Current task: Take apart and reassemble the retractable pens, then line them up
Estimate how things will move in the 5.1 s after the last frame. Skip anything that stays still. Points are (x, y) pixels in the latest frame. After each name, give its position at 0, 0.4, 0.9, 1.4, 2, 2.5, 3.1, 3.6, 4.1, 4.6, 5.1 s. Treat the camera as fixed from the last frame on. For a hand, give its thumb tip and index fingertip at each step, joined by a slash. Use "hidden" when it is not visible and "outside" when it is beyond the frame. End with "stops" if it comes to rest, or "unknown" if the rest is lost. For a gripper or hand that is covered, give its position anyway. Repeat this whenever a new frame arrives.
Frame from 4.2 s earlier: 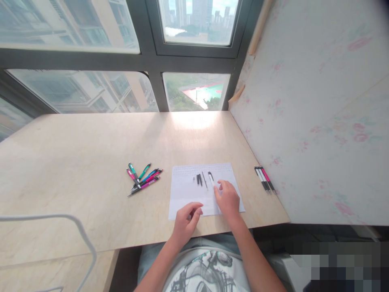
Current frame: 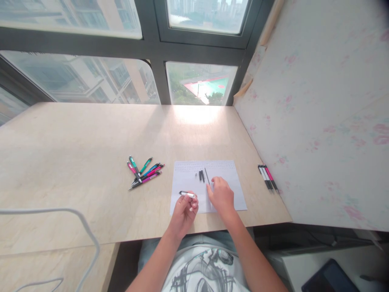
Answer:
thin ink refill: (207, 176) (208, 175) (208, 173) (212, 196) (210, 196) (207, 196) (207, 196) (206, 197) (205, 195) (205, 194) (208, 195)
left hand: (189, 195)/(192, 195) (186, 197)/(188, 198) (183, 193)/(184, 196) (191, 192)/(194, 191) (198, 196)/(201, 195) (194, 196)/(197, 195) (194, 196)/(197, 194) (194, 196)/(197, 194) (192, 195)/(195, 193) (192, 194)/(195, 192) (195, 195)/(198, 194)
right hand: (210, 185)/(212, 184) (213, 183)/(213, 185) (214, 182)/(213, 184) (226, 198)/(223, 200) (221, 198)/(216, 198) (221, 194)/(214, 191) (216, 188)/(211, 182) (207, 178)/(202, 175) (217, 188)/(218, 189) (218, 196)/(218, 197) (216, 198)/(216, 199)

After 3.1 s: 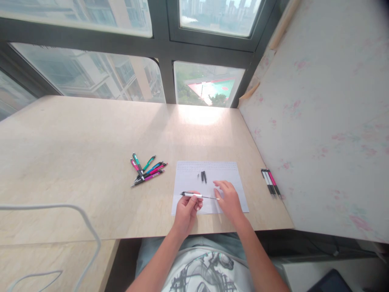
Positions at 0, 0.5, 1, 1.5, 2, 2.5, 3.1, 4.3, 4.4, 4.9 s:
slim black pen tube: (205, 177) (205, 177) (205, 177) (205, 177) (205, 177) (205, 177) (205, 177) (205, 175) (210, 175) (226, 197)
right hand: (218, 190)/(213, 184) (209, 180)/(204, 176) (220, 190)/(220, 191) (220, 198)/(220, 199) (218, 200)/(219, 201) (224, 198)/(224, 200) (223, 199)/(223, 201) (209, 181)/(209, 181) (214, 181)/(213, 182) (232, 200)/(229, 200)

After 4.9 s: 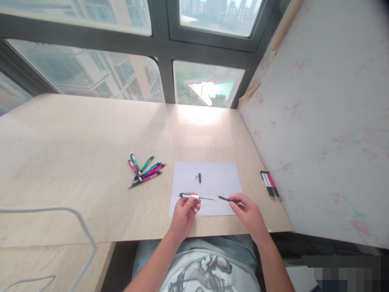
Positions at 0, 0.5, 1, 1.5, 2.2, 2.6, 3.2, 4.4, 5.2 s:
slim black pen tube: (225, 199) (219, 201) (209, 202) (211, 204) (208, 203) (209, 203) (208, 202) stops
black rubber grip sleeve: (200, 178) (200, 178) (200, 178) (200, 178) (200, 178) (200, 178) (200, 178) (201, 177) (212, 176)
left hand: (193, 197)/(196, 196) (195, 198)/(198, 196) (199, 201)/(202, 200) (201, 202)/(203, 200) (200, 201)/(202, 200) (201, 202)/(202, 200) (200, 201)/(201, 198) (195, 199)/(197, 196) (195, 199)/(198, 196)
right hand: (230, 202)/(228, 201) (225, 204)/(222, 202) (216, 203)/(216, 212) (218, 199)/(218, 214) (213, 202)/(214, 214) (214, 200)/(217, 218) (213, 200)/(213, 202) (202, 181)/(203, 171) (215, 178)/(213, 177)

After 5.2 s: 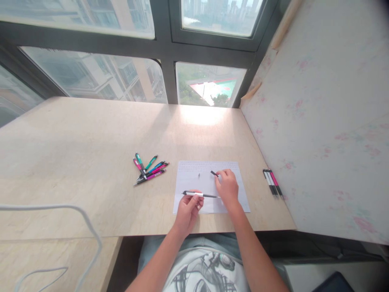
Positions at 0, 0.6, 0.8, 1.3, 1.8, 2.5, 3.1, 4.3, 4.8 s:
black rubber grip sleeve: (215, 174) (226, 199) (223, 196) (225, 196) (210, 197) (208, 196) (210, 195) (212, 199) (212, 199)
small metal pen tip: (199, 174) (199, 174) (199, 174) (199, 174) (199, 174) (216, 186) (224, 196) (220, 201) (220, 201)
right hand: (217, 176)/(216, 175) (231, 202)/(228, 202) (230, 200)/(227, 199) (230, 200)/(228, 199) (218, 193)/(213, 198) (218, 185)/(215, 187) (227, 199)/(223, 198) (222, 198)/(219, 208) (222, 198)/(220, 208)

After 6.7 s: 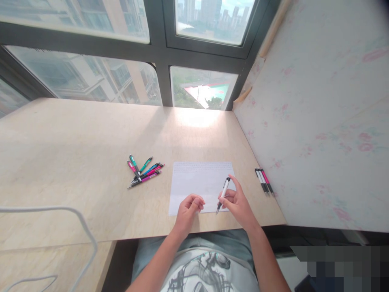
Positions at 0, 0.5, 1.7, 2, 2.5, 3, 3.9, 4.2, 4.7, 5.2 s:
white retractable pen barrel: (225, 189) (232, 182) (227, 175) (223, 173) (226, 176) (218, 174) stops
right hand: (221, 198)/(230, 176) (228, 185)/(241, 172) (223, 179)/(236, 168) (220, 177)/(232, 165) (213, 167)/(209, 169) (206, 168)/(208, 175) stops

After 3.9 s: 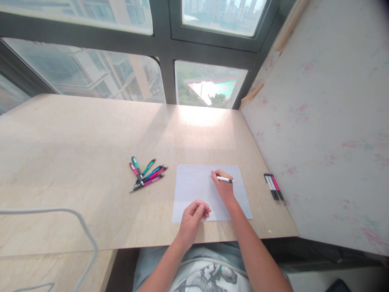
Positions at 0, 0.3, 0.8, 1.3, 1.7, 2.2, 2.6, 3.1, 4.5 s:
white retractable pen barrel: (224, 179) (223, 179) (223, 179) (224, 178) (235, 177) (223, 182) (199, 201) (206, 203) (266, 181)
left hand: (204, 205)/(208, 211) (204, 205)/(209, 211) (204, 205)/(209, 212) (204, 206)/(209, 212) (204, 205)/(209, 211) (204, 205)/(207, 200) (204, 205)/(205, 202) (212, 210)/(212, 206) (205, 207)/(205, 202)
right hand: (213, 172)/(214, 179) (213, 172)/(214, 180) (214, 172)/(215, 180) (215, 172)/(217, 181) (223, 169)/(220, 174) (219, 196)/(213, 199) (216, 212)/(211, 210) (217, 216)/(215, 217) (265, 194)/(264, 192)

